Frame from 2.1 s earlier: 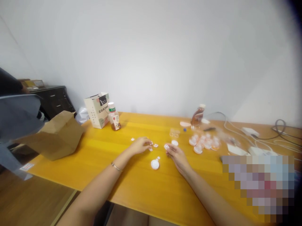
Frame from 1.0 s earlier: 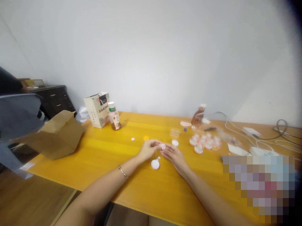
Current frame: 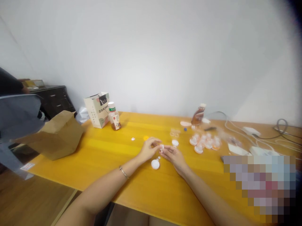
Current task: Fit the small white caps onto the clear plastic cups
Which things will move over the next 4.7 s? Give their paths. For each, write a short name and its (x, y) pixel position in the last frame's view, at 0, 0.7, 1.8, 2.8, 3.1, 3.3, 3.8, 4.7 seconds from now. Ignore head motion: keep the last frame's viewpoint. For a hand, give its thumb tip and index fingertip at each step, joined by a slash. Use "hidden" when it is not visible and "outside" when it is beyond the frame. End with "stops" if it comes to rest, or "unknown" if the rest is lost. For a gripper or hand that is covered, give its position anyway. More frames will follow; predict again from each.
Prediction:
white round base with orange underside: (155, 164) (155, 164) (155, 164) (158, 164) (157, 163) (158, 159) (161, 152) (159, 153)
clear plastic cup: (176, 134) (176, 134) hidden (177, 134) (169, 135) (157, 137) (155, 144) (157, 149)
small white gear holder: (162, 148) (161, 148) (155, 162) hidden hidden hidden hidden hidden
left hand: (161, 146)/(162, 142) (162, 147)/(162, 146) (156, 163)/(156, 163) (179, 135)/(183, 133) (165, 137)/(172, 135) (158, 137)/(163, 131) (158, 148)/(159, 141) (160, 150)/(159, 147)
right hand: (164, 149)/(163, 147) (163, 149)/(162, 147) (156, 167)/(158, 163) (158, 170)/(156, 162) (157, 168)/(156, 162) (158, 164)/(157, 158) (160, 155)/(160, 150) (158, 156)/(156, 152)

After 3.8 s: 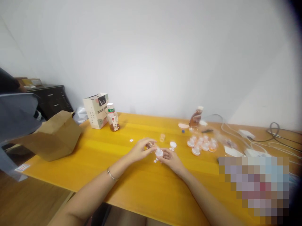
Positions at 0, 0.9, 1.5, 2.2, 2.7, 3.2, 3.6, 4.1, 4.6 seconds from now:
clear plastic cup: (153, 146) (155, 151) (156, 150) (156, 152) (156, 150) (157, 149) (157, 150) (157, 147) (157, 146)
left hand: (156, 149)/(157, 143) (158, 152)/(157, 149) (155, 148)/(159, 144) (159, 149)/(154, 148) (157, 148)/(158, 145) (156, 150)/(161, 142) (159, 148)/(156, 146) (157, 147)/(159, 140) (153, 143)/(154, 137)
right hand: (157, 157)/(158, 152) (156, 158)/(154, 153) (160, 154)/(154, 153) (155, 157)/(152, 148) (157, 155)/(153, 150) (161, 153)/(155, 151) (157, 154)/(155, 146) (160, 152)/(155, 146) (161, 151)/(157, 146)

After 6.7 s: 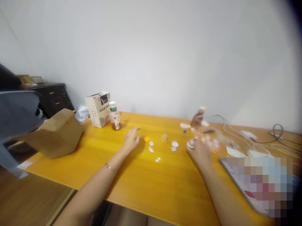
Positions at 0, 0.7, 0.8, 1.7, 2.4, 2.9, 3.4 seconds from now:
orange plastic disc: (146, 139) (146, 139) (146, 139) (146, 140) (151, 155) stops
small white gear: (134, 139) (135, 140) (143, 143) (150, 156) hidden hidden hidden
left hand: (139, 134)/(141, 129) (137, 139)/(136, 140) (143, 143)/(142, 144) (145, 142)/(145, 142) (152, 158)/(153, 154) (142, 154)/(142, 152) (144, 152)/(145, 153)
right hand: (190, 145)/(192, 141) (187, 143)/(191, 137) (184, 142)/(187, 136) (161, 161)/(156, 158) (161, 161)/(158, 162) (162, 160)/(159, 161) (158, 163)/(152, 158)

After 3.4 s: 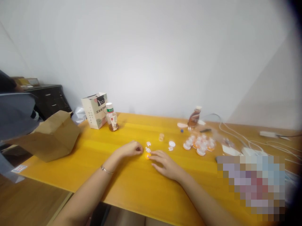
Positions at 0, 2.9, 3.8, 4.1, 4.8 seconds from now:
orange plastic disc: (148, 156) (151, 157) (151, 157) (151, 157) (157, 153)
left hand: (141, 152)/(142, 154) (148, 157)/(150, 157) (150, 158)/(151, 160) unknown
right hand: (155, 163)/(149, 159) (155, 160)/(150, 153) (153, 160)/(150, 159) (154, 159)/(150, 158) (158, 152)/(156, 147)

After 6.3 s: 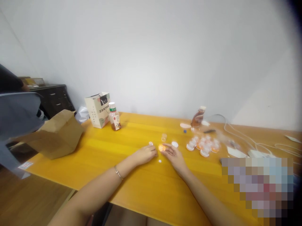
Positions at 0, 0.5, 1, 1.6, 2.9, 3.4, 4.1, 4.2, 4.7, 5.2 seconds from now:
orange plastic disc: (162, 148) (161, 151) (161, 150) (164, 149) (161, 153) stops
left hand: (156, 155)/(155, 156) (157, 153)/(158, 152) (156, 152)/(159, 153) (161, 163)/(161, 158) (157, 153)/(157, 153) (156, 155)/(159, 154) (157, 158)/(160, 154) (157, 157)/(160, 154) (156, 156)/(160, 152) (157, 151)/(159, 149)
right hand: (162, 151)/(163, 145) (161, 153)/(161, 147) (161, 153)/(161, 146) (164, 151)/(165, 145) (160, 155)/(161, 152) (160, 155)/(162, 153) (161, 154)/(161, 154) (161, 154)/(161, 154) (161, 155)/(164, 150) (160, 155)/(160, 150)

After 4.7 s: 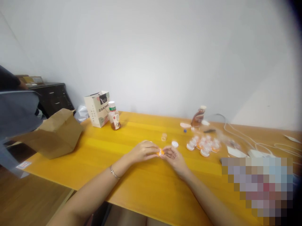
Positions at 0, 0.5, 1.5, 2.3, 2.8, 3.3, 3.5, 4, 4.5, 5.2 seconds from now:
orange plastic disc: (160, 153) (159, 153) (165, 147) (181, 140) (177, 141) (178, 140) (178, 141) (168, 144) (166, 147) (162, 153)
white round cap: (175, 144) (175, 144) (175, 144) (175, 144) (175, 144) (174, 145) (174, 146) (159, 143) (163, 146) (162, 150)
small white plastic plate: hidden hidden hidden (173, 149) (166, 154) (163, 154) (161, 155) (157, 155) (157, 155) hidden
left hand: (156, 156)/(160, 152) (157, 150)/(159, 148) (148, 143)/(151, 143) (168, 154)/(173, 149) (166, 155)/(167, 156) (171, 148)/(174, 147) (173, 147)/(172, 147) (157, 143)/(158, 139) (162, 149)/(164, 142) (161, 153)/(165, 148)
right hand: (161, 155)/(164, 150) (160, 155)/(160, 150) (166, 149)/(167, 144) (180, 142)/(184, 137) (176, 143)/(180, 138) (177, 143)/(181, 138) (176, 143)/(180, 138) (168, 146)/(171, 141) (165, 150)/(166, 143) (163, 154)/(163, 148)

